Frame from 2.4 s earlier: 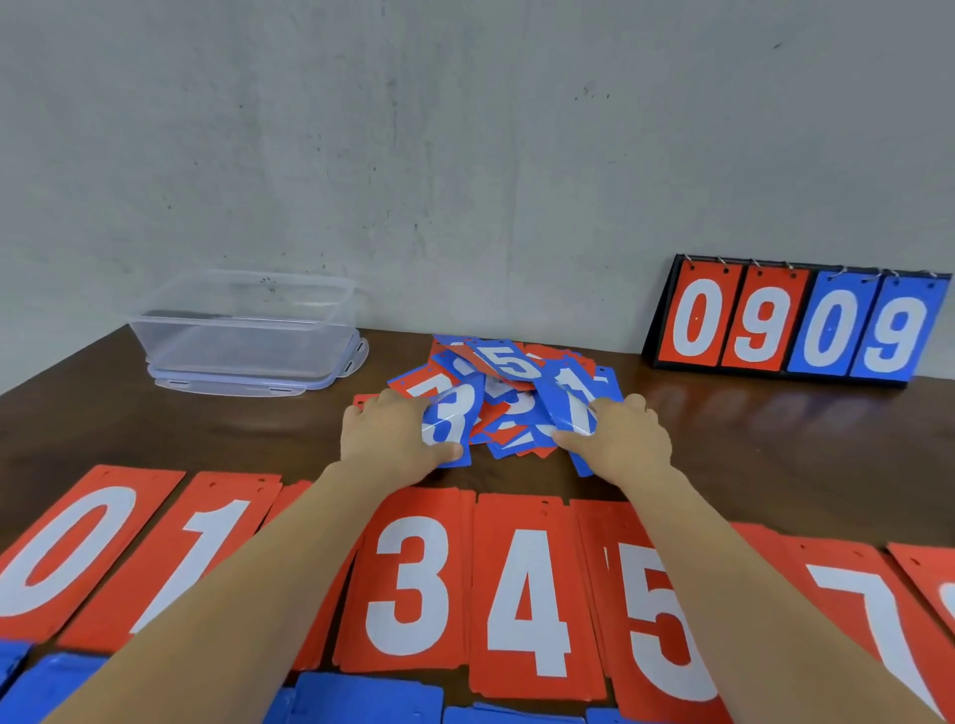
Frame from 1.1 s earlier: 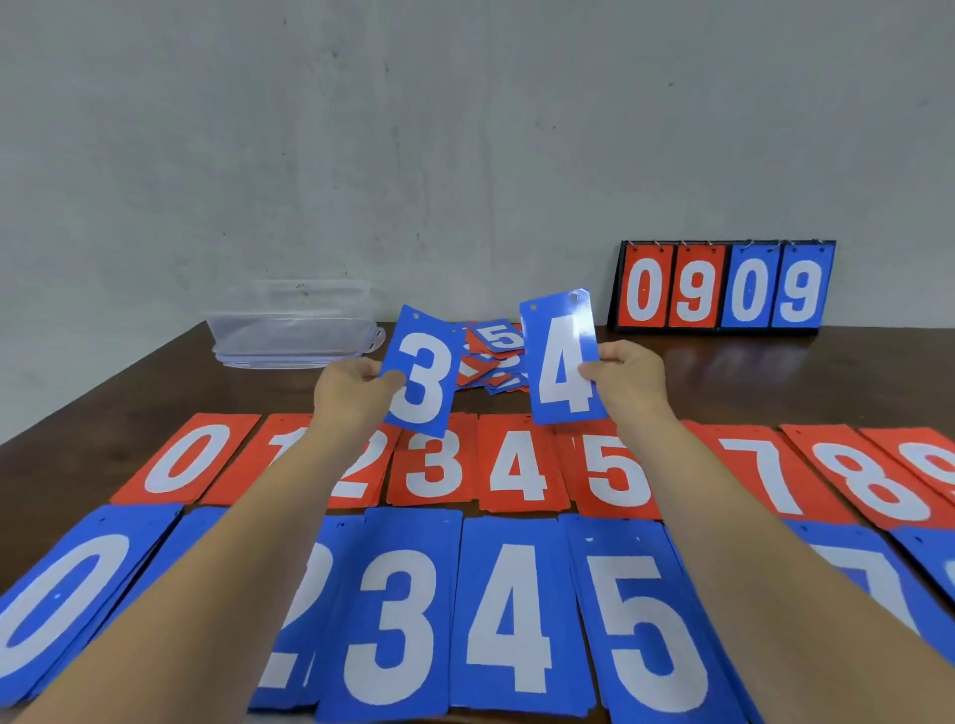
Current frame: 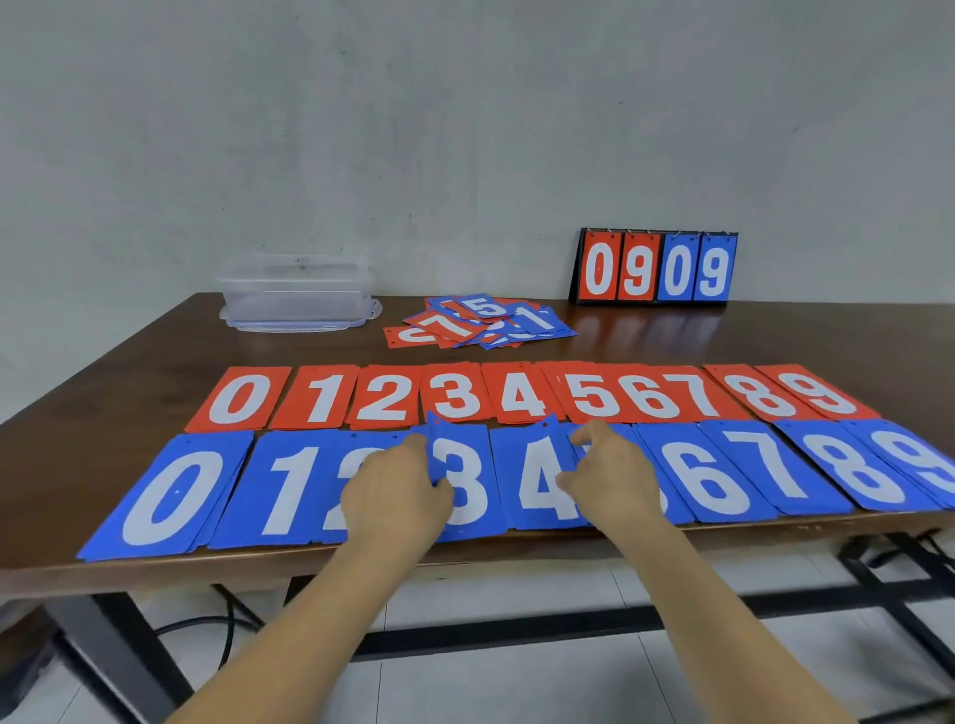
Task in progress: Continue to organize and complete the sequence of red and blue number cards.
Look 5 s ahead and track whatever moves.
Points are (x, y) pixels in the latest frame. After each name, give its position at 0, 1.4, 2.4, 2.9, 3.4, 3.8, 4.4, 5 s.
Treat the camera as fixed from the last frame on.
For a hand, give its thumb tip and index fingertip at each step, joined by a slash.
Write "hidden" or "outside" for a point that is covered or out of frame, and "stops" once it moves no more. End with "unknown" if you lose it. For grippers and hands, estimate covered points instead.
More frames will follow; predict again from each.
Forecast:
blue number 3 card: (460, 481) (421, 497) stops
blue number 4 card: (540, 476) hidden (512, 491) stops
red number 4 card: hidden hidden (516, 332) (522, 335) (527, 309) (521, 302) (517, 372) (521, 395)
blue number 5 card: (482, 307) (482, 307) (546, 345) (547, 347) (562, 329) (566, 314) (595, 345) (601, 469)
left hand: (439, 464)/(418, 435) (481, 340)/(462, 322) (475, 323)/(466, 325) (528, 342)/(488, 315) (512, 320)/(504, 301) (507, 316)/(504, 313) (505, 370)/(490, 361) (510, 398)/(488, 375)
right hand: (566, 468)/(576, 434) (504, 324)/(506, 303) (563, 328)/(574, 334) (542, 341)/(575, 315) (577, 313)/(587, 310) (585, 301)/(591, 297) (617, 328)/(626, 324) (643, 446)/(654, 424)

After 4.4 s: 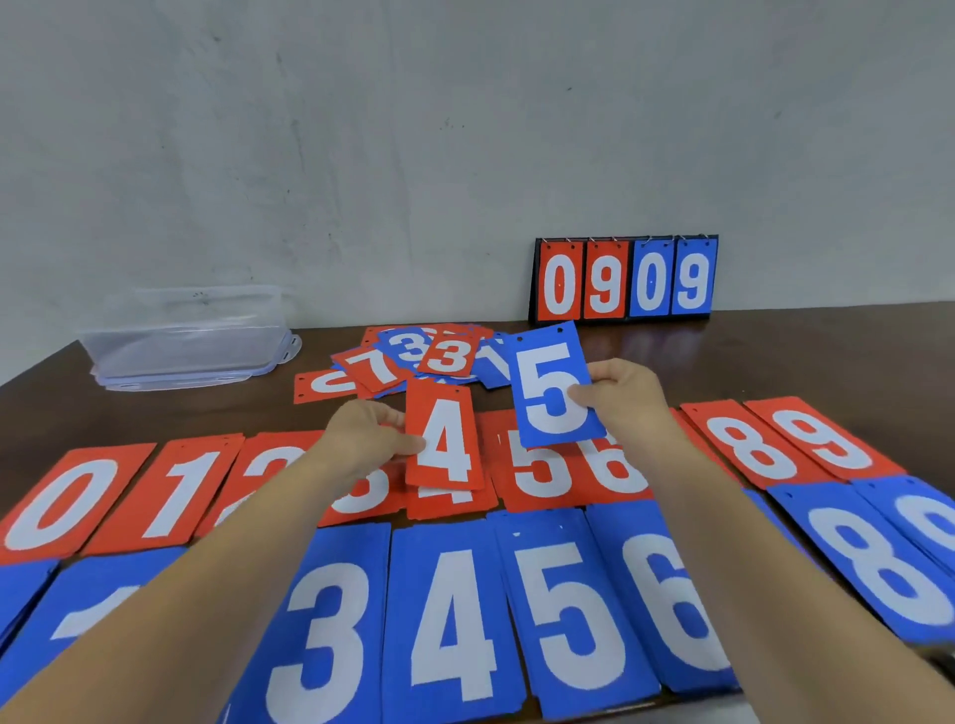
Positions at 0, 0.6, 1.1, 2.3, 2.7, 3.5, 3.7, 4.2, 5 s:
red number 4 card: (443, 437) (448, 468) (445, 478) stops
blue number 5 card: (551, 385) (560, 551) (552, 572) stops
blue number 3 card: (407, 346) (407, 346) (407, 346) (407, 346) (411, 365) (408, 384) (418, 374) (416, 342) (421, 365)
red number 3 card: (449, 355) (449, 355) (449, 355) (449, 362) (500, 372) (503, 384) (501, 375) (508, 329) (545, 357)
left hand: (424, 440)/(410, 424) (429, 479)/(403, 446) (456, 471)/(425, 424) (433, 374)/(410, 354) (412, 382)/(405, 384) (423, 389)/(394, 365) (424, 386)/(402, 349) (401, 355)/(393, 338) (408, 372)/(399, 384)
right hand: (564, 380)/(577, 373) (594, 562)/(609, 524) (560, 538)/(583, 479) (442, 382)/(455, 359) (501, 380)/(505, 376) (488, 388)/(509, 353) (488, 385)/(510, 355) (527, 343)/(523, 334) (565, 366)/(566, 364)

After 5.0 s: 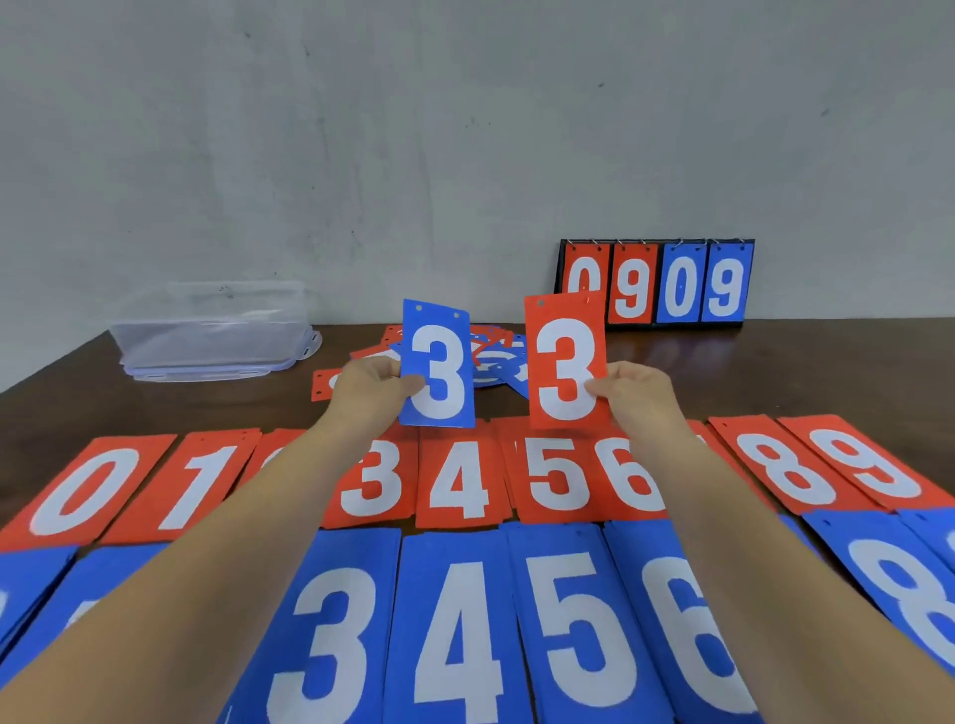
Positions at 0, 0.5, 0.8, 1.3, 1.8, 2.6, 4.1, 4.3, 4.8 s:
blue number 3 card: (437, 366) (342, 477) (303, 553) (345, 626) (360, 597) stops
red number 3 card: (566, 363) (482, 425) (406, 437) (372, 473) stops
blue number 2 card: (426, 351) (426, 351) (426, 351) (426, 351) (426, 351) (426, 351) (450, 355) (446, 338) (428, 345)
blue number 1 card: (519, 376) (519, 376) (519, 376) (519, 376) (519, 376) (537, 382) (556, 350) (551, 339) (497, 343)
left hand: (423, 374)/(415, 385) (324, 496)/(311, 524) (276, 584)/(251, 612) (311, 646)/(280, 627) (356, 564)/(344, 487) (431, 381)/(411, 363) (442, 362)/(440, 342) (424, 349)/(415, 329) (409, 360)/(407, 353)
right hand: (586, 373)/(587, 371) (498, 443)/(503, 444) (423, 449)/(429, 443) (387, 470)/(413, 447) (424, 454)/(439, 421) (539, 377)/(562, 371) (566, 342)/(572, 340) (563, 334)/(569, 333) (514, 339)/(521, 342)

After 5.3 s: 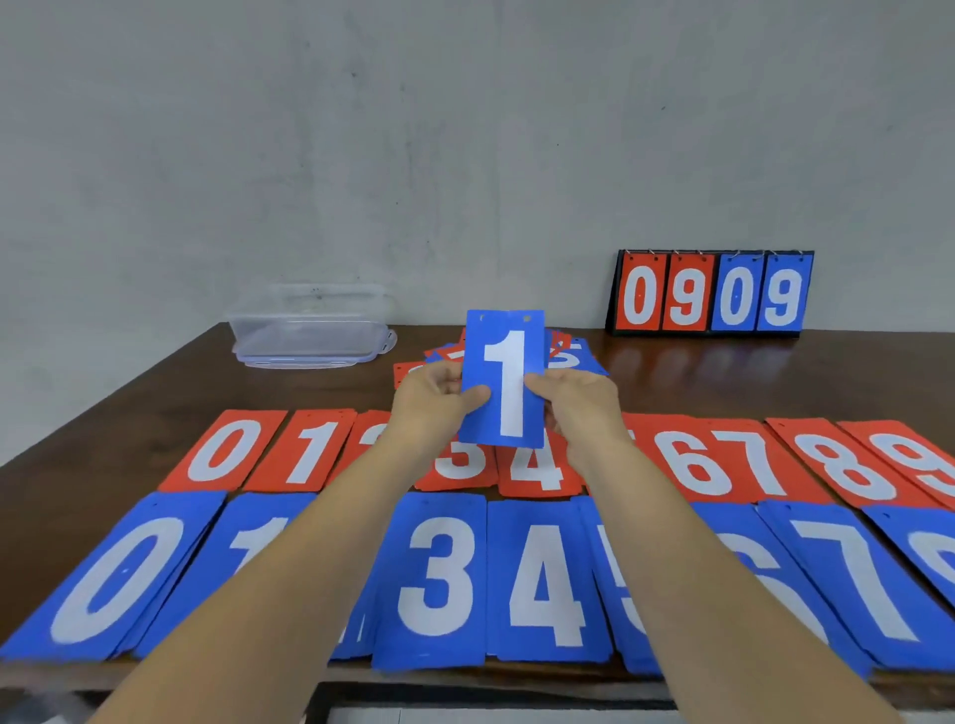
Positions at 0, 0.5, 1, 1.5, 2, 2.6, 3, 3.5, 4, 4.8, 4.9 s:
blue number 2 card: (482, 379) (455, 431) (411, 504) (369, 565) stops
blue number 1 card: (503, 379) (362, 436) (202, 521) (225, 586) (206, 587) (211, 547) stops
red number 2 card: (530, 349) (530, 349) (530, 349) (530, 349) (530, 349) (530, 349) (530, 349) (513, 358) (520, 384) (516, 402) (514, 403)
red number 1 card: hidden hidden hidden hidden hidden hidden hidden hidden (512, 333) (554, 355) (570, 361)
left hand: (491, 383)/(485, 381) (346, 439)/(345, 432) (196, 520)/(193, 517) (214, 572)/(200, 536) (200, 563)/(214, 519) (367, 452)/(366, 412) (449, 387)/(443, 375) (493, 383)/(484, 368) (442, 374)/(448, 374) (502, 375)/(501, 382) (501, 373)/(496, 374)
right hand: (527, 373)/(535, 378) (469, 438)/(494, 397) (409, 503)/(441, 463) (365, 563)/(397, 513) (359, 554)/(381, 520) (443, 464)/(463, 443) (540, 399)/(553, 391) (526, 372)/(533, 350) (538, 379)/(552, 401) (576, 368)/(585, 390) (593, 374)/(601, 391)

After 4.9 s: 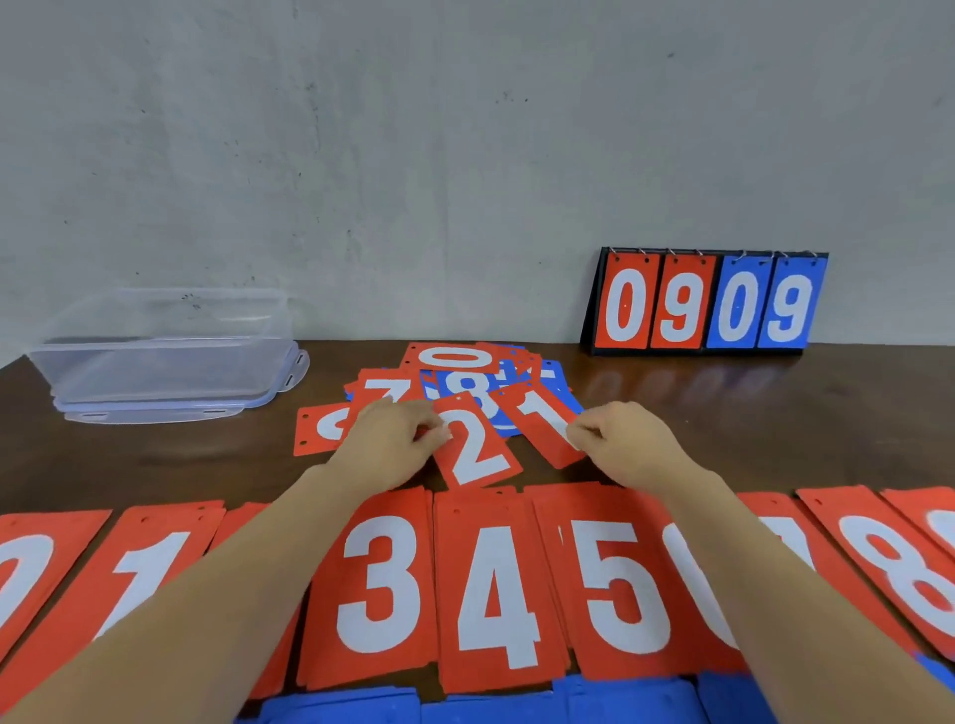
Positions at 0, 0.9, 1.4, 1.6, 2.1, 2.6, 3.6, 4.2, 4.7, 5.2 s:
red number 2 card: (470, 443) (468, 421) (401, 357) (369, 351) (334, 425) (287, 524) (281, 577) (253, 569) stops
red number 1 card: (546, 419) (553, 408) (544, 361) (501, 352) (232, 418) (30, 553) (127, 597) (121, 592) stops
red number 7 card: (385, 394) (385, 394) (385, 394) (385, 394) (385, 394) (385, 394) (385, 394) (385, 394) (388, 402) (400, 416)
blue number 8 card: (469, 387) (469, 387) (469, 387) (469, 387) (469, 387) (469, 387) (469, 387) (469, 387) (476, 398) (549, 425)
left hand: (450, 426)/(443, 422) (466, 442)/(442, 381) (379, 400)/(383, 395) (338, 393)/(347, 389) (168, 426)/(197, 444) (12, 547)/(18, 536) (130, 568)/(121, 506) (370, 478)/(358, 434) (429, 449)/(404, 418) (409, 451)/(410, 462)
right hand: (574, 426)/(587, 452) (540, 426)/(579, 387) (563, 386)/(564, 382) (524, 367)/(527, 370) (290, 426)/(298, 420) (270, 539)/(308, 491) (307, 555)/(343, 498) (502, 477)/(514, 454) (484, 441)/(491, 417) (572, 431)/(574, 430)

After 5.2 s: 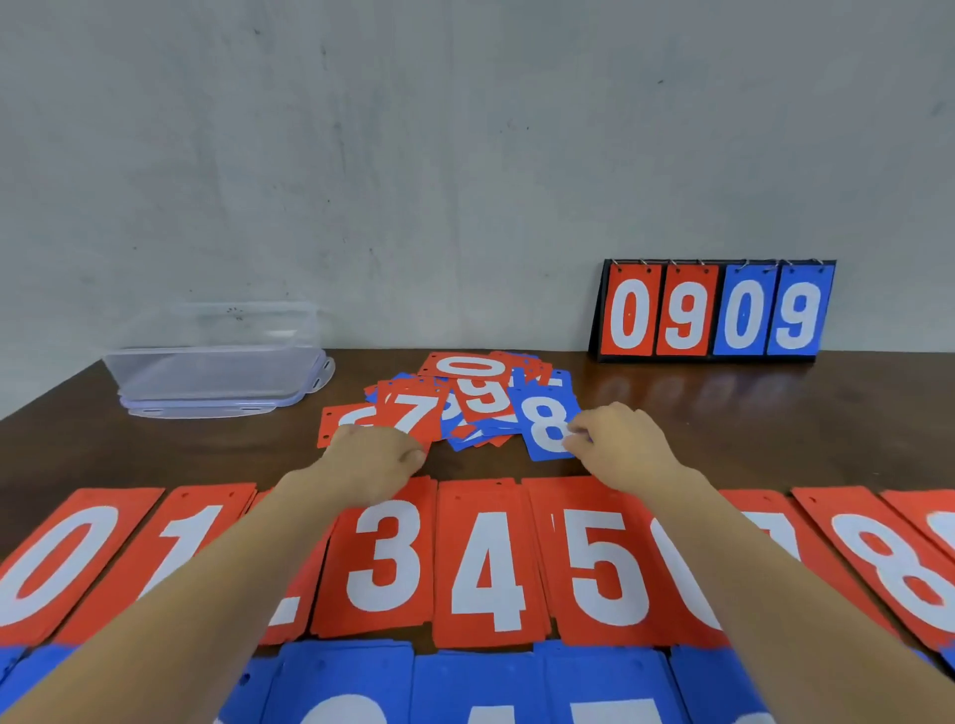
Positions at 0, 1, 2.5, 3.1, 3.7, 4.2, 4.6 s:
red number 7 card: (412, 415) (420, 410) (380, 457) (692, 561) (858, 572) (815, 577) (815, 579)
blue number 8 card: (546, 422) (542, 418) (564, 464) outside outside outside outside
left hand: (417, 444)/(419, 455) (428, 436)/(407, 394) (365, 474)/(366, 478) (658, 557)/(654, 566) (801, 554)/(809, 574) (788, 571)/(733, 527) (780, 549)/(714, 476)
right hand: (568, 428)/(572, 428) (529, 440)/(560, 400) (599, 473)/(602, 466) outside outside outside outside

